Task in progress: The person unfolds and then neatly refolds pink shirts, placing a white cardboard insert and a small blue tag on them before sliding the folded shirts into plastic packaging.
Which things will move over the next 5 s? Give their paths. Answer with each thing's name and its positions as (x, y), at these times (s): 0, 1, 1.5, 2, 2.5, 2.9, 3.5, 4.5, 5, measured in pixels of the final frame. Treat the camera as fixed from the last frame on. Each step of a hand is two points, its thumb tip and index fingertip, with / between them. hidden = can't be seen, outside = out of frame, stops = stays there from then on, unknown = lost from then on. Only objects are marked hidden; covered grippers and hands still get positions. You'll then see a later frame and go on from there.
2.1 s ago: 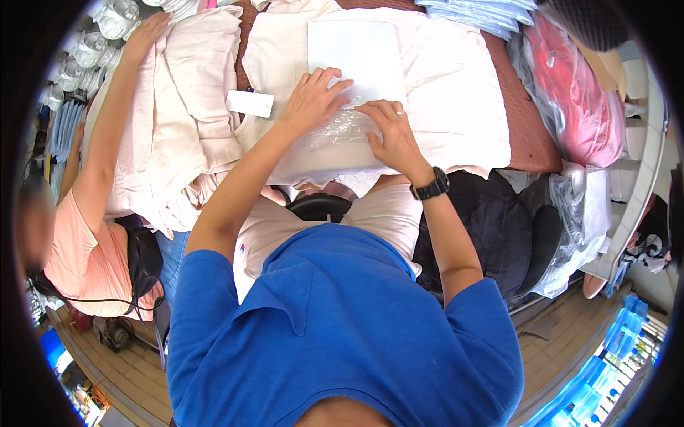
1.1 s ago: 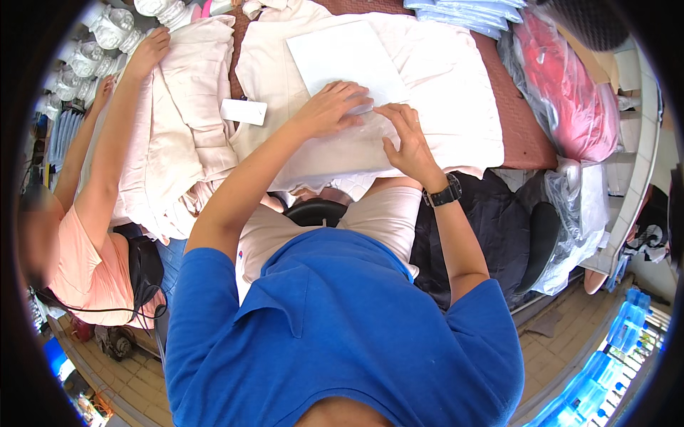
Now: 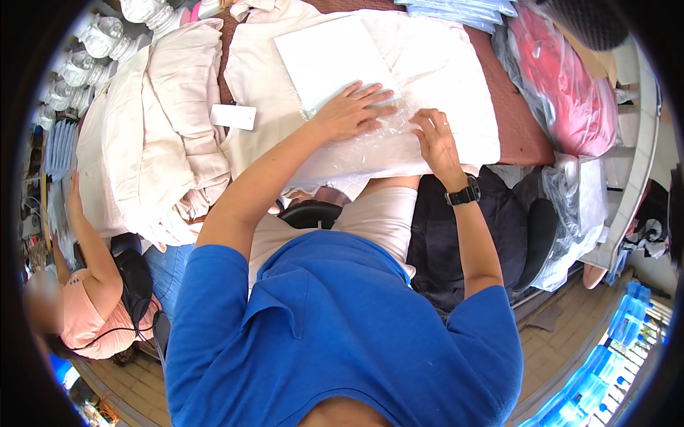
clear plastic bag: (358, 139) (367, 143) (342, 142) (325, 142) (321, 127) (257, 71) (279, 20) outside outside
white cardboard insert: (335, 64) (335, 64) (335, 64) (351, 98) (345, 92) (382, 112) stops
left hand: (382, 125)/(397, 108) (378, 119)/(388, 104) (364, 124)/(359, 121) (314, 62)/(307, 53) (274, 49)/(279, 51) (195, 0)/(198, 3) outside (322, 166)/(323, 153) (321, 172)/(324, 158)
right hand: (418, 130)/(412, 122) (408, 178)/(407, 171) (375, 149)/(370, 138) (389, 143)/(394, 133) (392, 122)/(397, 106) (427, 124)/(430, 112) (353, 8)/outside outside outside

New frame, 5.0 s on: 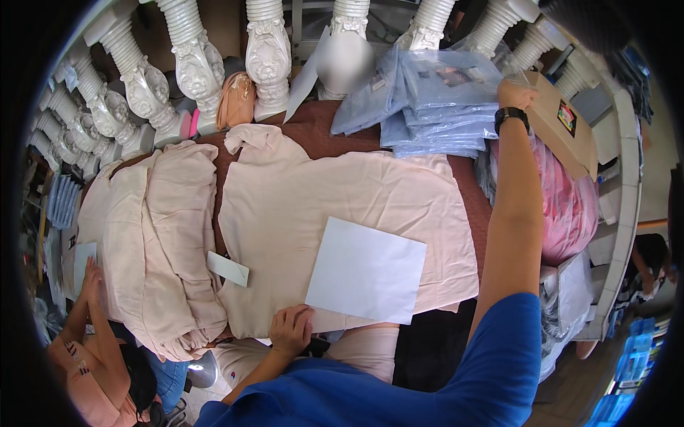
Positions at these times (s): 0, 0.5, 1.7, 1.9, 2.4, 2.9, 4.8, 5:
clear plastic bag: (454, 77) (458, 77) (463, 81) (462, 81) (463, 82) (452, 93) stops
small white tag: (228, 269) (228, 269) (228, 269) (228, 269) (228, 269) (228, 269) (217, 255) (209, 255)
left hand: (308, 321)/(311, 310) (308, 320)/(311, 310) (307, 321)/(310, 310) (307, 320)/(309, 310) (308, 318)/(310, 309) (300, 320)/(301, 312) (212, 268)/(227, 256) (195, 263)/(211, 247)
right hand: (509, 80)/(529, 85) (468, 77)/(486, 73) (459, 69)/(476, 61) (459, 70)/(473, 60) (450, 81)/(460, 68) (403, 217)/(406, 192) (385, 260)/(394, 216) (384, 261)/(392, 217)

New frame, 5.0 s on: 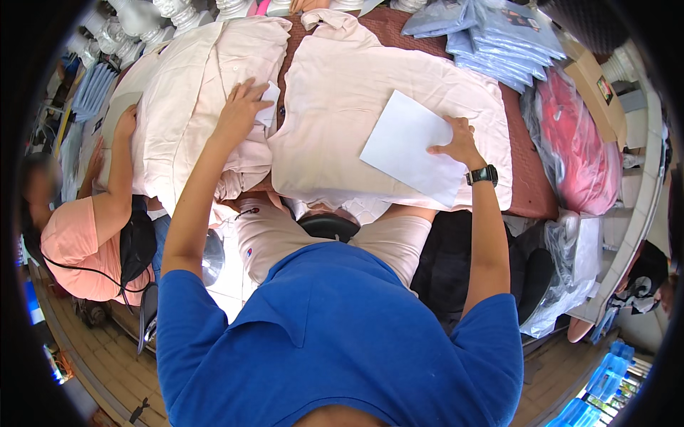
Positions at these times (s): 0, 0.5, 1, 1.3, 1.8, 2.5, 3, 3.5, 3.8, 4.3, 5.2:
white cardboard insert: (416, 147) (422, 146) (337, 73) (334, 111) stops
left hand: (250, 112)/(272, 99) (281, 133)/(284, 117) (280, 135)/(286, 113) (278, 132)/(287, 111) (278, 124)/(285, 108) (288, 125)/(292, 103) (287, 127)/(293, 104) (287, 125)/(293, 102) (287, 124)/(293, 102) (287, 124)/(292, 101) (317, 130)/(329, 114)
right hand: (432, 153)/(447, 117) (444, 132)/(450, 114) (381, 86)/(380, 83) (348, 149)/(345, 146) (343, 149)/(341, 140) (342, 152)/(337, 140) (350, 144)/(343, 133) (375, 135)/(370, 122) stops

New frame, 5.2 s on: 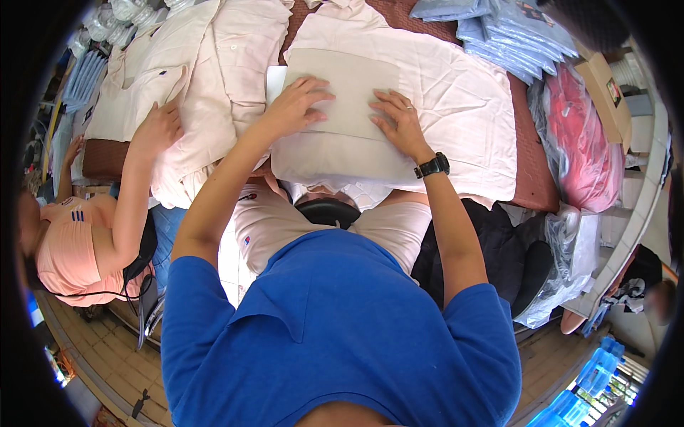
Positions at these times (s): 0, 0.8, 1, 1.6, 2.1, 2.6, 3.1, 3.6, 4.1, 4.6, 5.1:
pale pink shirt: (394, 112) (394, 112) (394, 112) (394, 112) (396, 113) (405, 98) stops
left hand: (318, 113)/(330, 96) (320, 118)/(336, 98) (317, 118)/(334, 98) (319, 116)/(332, 100) (320, 96)/(321, 100) (314, 101)/(302, 76) (311, 99)/(300, 77) (308, 95)/(304, 79) (309, 97)/(303, 79) (310, 102)/(305, 75) (300, 105)/(304, 76)
right hand: (376, 119)/(374, 105) (344, 168)/(345, 157) (330, 212)/(337, 194) (330, 185)/(332, 179) (354, 130)/(348, 127) (390, 157)/(402, 150) (487, 198)/(485, 191) (526, 148)/(521, 145) (512, 163)/(516, 166) (483, 138)/(492, 132) (375, 111)/(378, 103)

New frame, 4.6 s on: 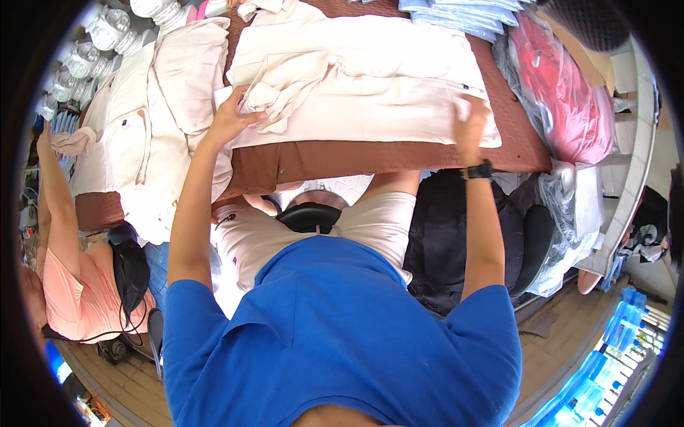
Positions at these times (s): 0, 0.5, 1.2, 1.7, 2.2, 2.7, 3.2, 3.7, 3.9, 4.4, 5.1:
pale pink shirt: (361, 82) (362, 79) (352, 82) (347, 82) (356, 81) (359, 79) (357, 80) (358, 80) (350, 79) (360, 87) (350, 87)
left hand: (262, 115)/(252, 89) (253, 120)/(250, 91) (256, 124)/(249, 97) (257, 106)/(248, 94) (256, 108)/(250, 95) (252, 109)/(252, 101) (250, 110)/(256, 103) (266, 101)/(257, 90) (265, 103)/(263, 71) (273, 110)/(270, 64) (271, 109)/(257, 70)
right hand: (450, 107)/(458, 98) (327, 107)/(329, 98) (268, 129)/(264, 114) (351, 3)/outside (442, 107)/(436, 107) (358, 90)/(358, 74) (357, 112)/(355, 107) (336, 93)/(336, 74) (325, 82)/(330, 66) (291, 28)/(311, 1) (298, 24)/(304, 19)

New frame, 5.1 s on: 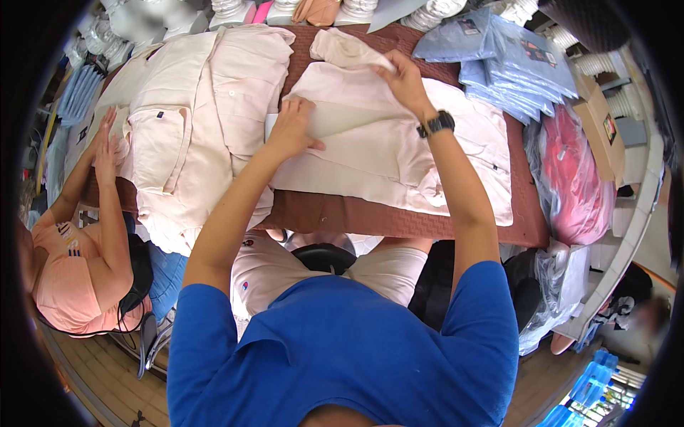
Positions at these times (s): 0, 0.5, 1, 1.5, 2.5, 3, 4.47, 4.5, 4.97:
pale pink shirt: (393, 141) (396, 158) (401, 159) stops
left hand: (320, 146)/(317, 101) (313, 145)/(313, 104) (307, 144)/(307, 103) (308, 142)/(310, 105) (306, 142)/(305, 111) (306, 142)/(306, 114) (322, 137)/(307, 102) stops
right hand: (374, 71)/(379, 67) (474, 127)/(466, 116) (512, 126)/(512, 122) (509, 191)/(515, 184) (508, 157)/(513, 158) (469, 182)/(470, 173) (485, 107)/(485, 102) (486, 110)/(487, 105) (461, 150)/(472, 137)

